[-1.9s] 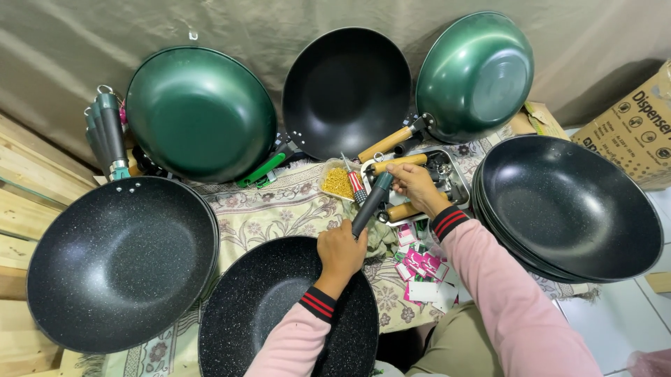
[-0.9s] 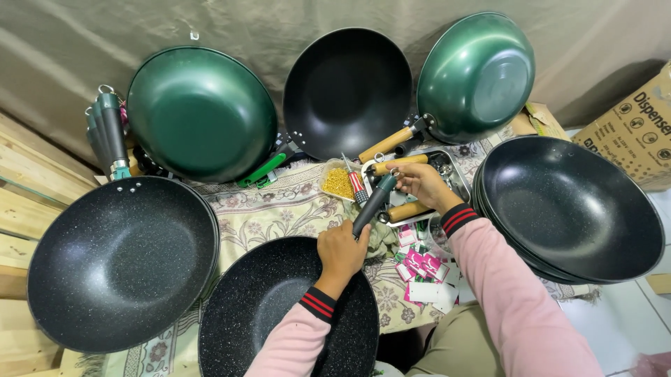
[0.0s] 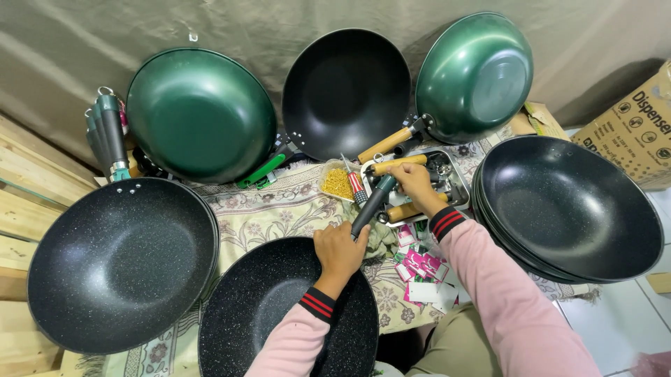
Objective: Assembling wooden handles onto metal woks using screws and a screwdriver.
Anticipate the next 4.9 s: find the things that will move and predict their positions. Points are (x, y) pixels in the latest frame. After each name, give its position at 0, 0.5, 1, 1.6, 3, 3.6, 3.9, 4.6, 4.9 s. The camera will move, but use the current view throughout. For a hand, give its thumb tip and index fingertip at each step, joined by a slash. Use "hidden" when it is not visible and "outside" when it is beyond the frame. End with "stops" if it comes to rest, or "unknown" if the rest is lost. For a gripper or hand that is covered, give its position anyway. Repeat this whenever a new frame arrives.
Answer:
right hand: (387, 168)/(397, 181) (398, 167)/(386, 162) (399, 166)/(388, 161) (397, 168)/(389, 164) (399, 160)/(389, 164) (396, 164)/(386, 166) (390, 164)/(393, 175) (398, 164)/(387, 164) (399, 165)/(387, 163)

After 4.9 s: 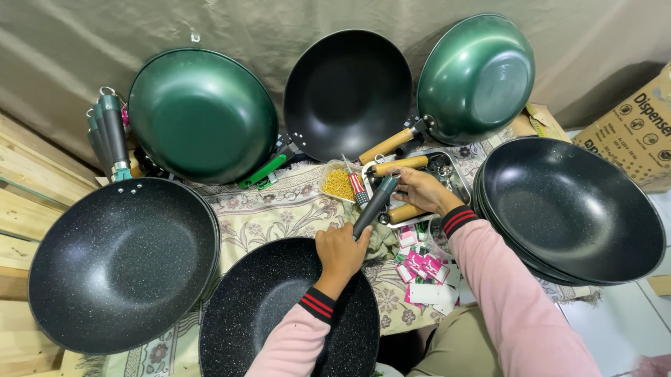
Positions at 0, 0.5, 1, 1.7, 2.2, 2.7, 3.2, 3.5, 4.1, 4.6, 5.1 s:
right hand: (399, 167)/(387, 165) (389, 166)/(395, 179) (401, 162)/(392, 166) (391, 168)/(393, 177) (391, 171)/(400, 181) (393, 164)/(396, 171) (399, 169)/(386, 169) (402, 170)/(387, 168) (397, 165)/(391, 174) (387, 167)/(397, 179) (389, 168)/(402, 179)

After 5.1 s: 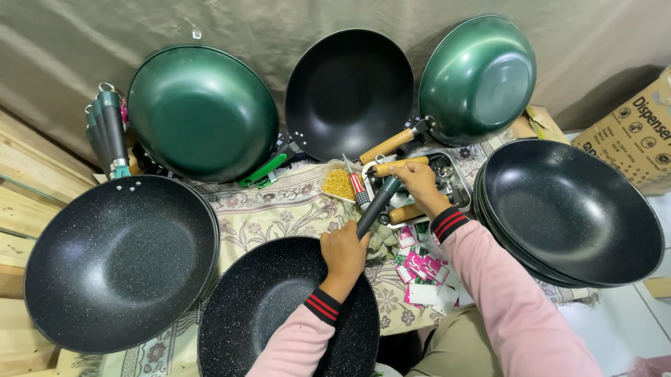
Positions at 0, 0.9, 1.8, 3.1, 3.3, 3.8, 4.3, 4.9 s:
right hand: (390, 167)/(403, 179) (385, 168)/(396, 176) (404, 172)/(400, 170) (412, 161)/(395, 172) (412, 162)/(395, 173) (389, 173)/(398, 183) (390, 172)/(396, 180) (399, 165)/(412, 160)

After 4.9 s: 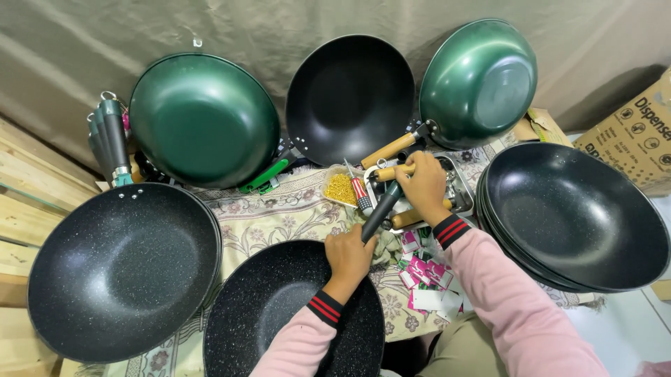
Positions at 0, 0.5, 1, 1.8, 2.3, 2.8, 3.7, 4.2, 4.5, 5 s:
small gold safety pin: hidden hidden hidden (360, 202) (377, 222) (397, 226) (395, 237) (400, 248) (399, 247) (360, 255)
left hand: (374, 236)/(362, 238) (338, 201)/(337, 203) (338, 201)/(340, 198) (349, 198)/(359, 201) (375, 226)/(374, 224) (396, 226)/(393, 229) (392, 239)/(392, 240) (400, 252)/(394, 254) (398, 252)/(394, 255) (359, 258)/(357, 261)
right hand: (398, 171)/(411, 166) (349, 193)/(347, 194) (350, 193)/(352, 193) (371, 197)/(372, 197) (386, 221)/(385, 218) (408, 237)/(398, 229) (403, 276)/(399, 263) (411, 261)/(407, 253) (412, 259)/(409, 253) (395, 237)/(393, 233)

